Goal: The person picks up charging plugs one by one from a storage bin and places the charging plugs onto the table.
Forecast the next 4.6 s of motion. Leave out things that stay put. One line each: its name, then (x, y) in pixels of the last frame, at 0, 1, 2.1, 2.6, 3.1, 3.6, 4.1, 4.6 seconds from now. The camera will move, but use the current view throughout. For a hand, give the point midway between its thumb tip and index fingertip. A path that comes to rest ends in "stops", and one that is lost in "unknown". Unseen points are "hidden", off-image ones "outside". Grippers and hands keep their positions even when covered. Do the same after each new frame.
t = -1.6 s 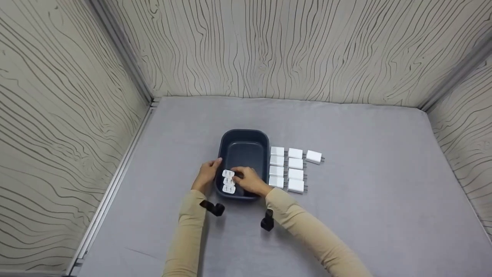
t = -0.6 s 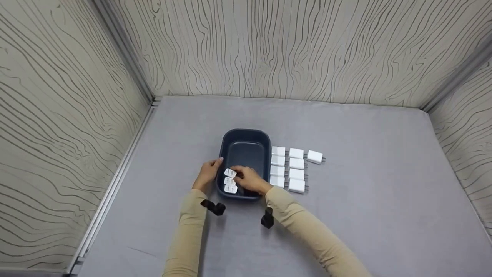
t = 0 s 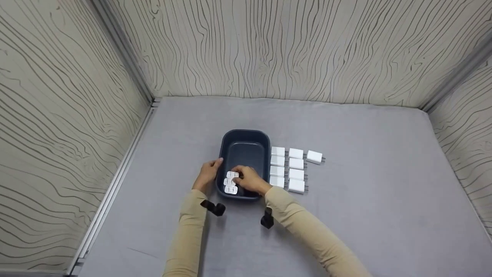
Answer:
white charging plug: (232, 175) (238, 174) (247, 177) (254, 177) (260, 177) (265, 176) (273, 174) (286, 170)
right hand: (239, 183) (244, 181) (254, 185) (260, 185) (267, 184) (275, 182) (283, 180) (297, 176)

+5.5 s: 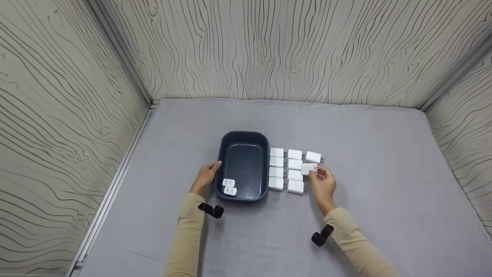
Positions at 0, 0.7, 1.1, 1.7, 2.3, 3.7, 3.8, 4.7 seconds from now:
right hand: (319, 176) (324, 174) (324, 174) (324, 173) (326, 175) (312, 182) (309, 183) (286, 194)

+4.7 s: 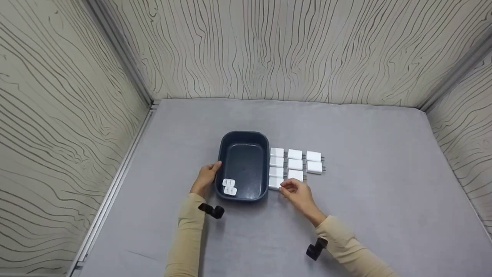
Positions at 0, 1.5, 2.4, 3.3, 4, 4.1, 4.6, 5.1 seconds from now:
right hand: (286, 194) (257, 196) (242, 193) (236, 187) (235, 192) stops

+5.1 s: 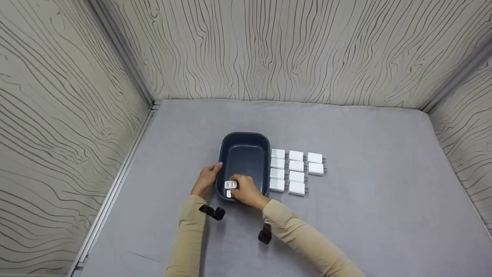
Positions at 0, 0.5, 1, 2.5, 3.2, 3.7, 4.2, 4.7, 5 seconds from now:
white charging plug: (231, 185) (233, 183) (237, 181) (251, 186) (262, 180) (276, 175) (289, 177) (297, 178) (302, 178)
right hand: (237, 193) (238, 191) (243, 190) (258, 193) (272, 186) (286, 181) (298, 183) (307, 184) (312, 184)

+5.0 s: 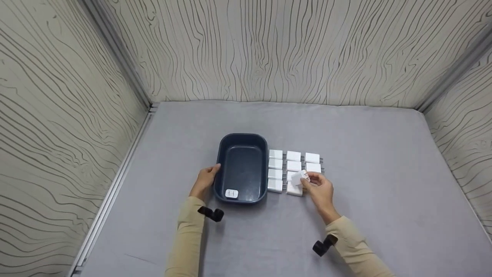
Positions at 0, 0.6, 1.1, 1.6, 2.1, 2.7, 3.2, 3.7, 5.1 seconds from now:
white charging plug: (300, 178) (309, 178) (313, 179) stops
right hand: (310, 184) (318, 183) (326, 186) (324, 186) (325, 187) (325, 189) (325, 190) (326, 190) (279, 198)

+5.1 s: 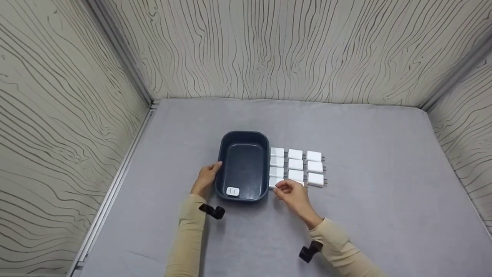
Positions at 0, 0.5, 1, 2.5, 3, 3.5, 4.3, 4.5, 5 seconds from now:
white charging plug: (233, 191) (233, 191) (233, 191) (233, 191) (233, 191) (233, 191) (239, 185) (242, 185) (254, 182)
right hand: (281, 196) (271, 194) (258, 192) (239, 198) (238, 198) (239, 198) (245, 194) (249, 193) (258, 191)

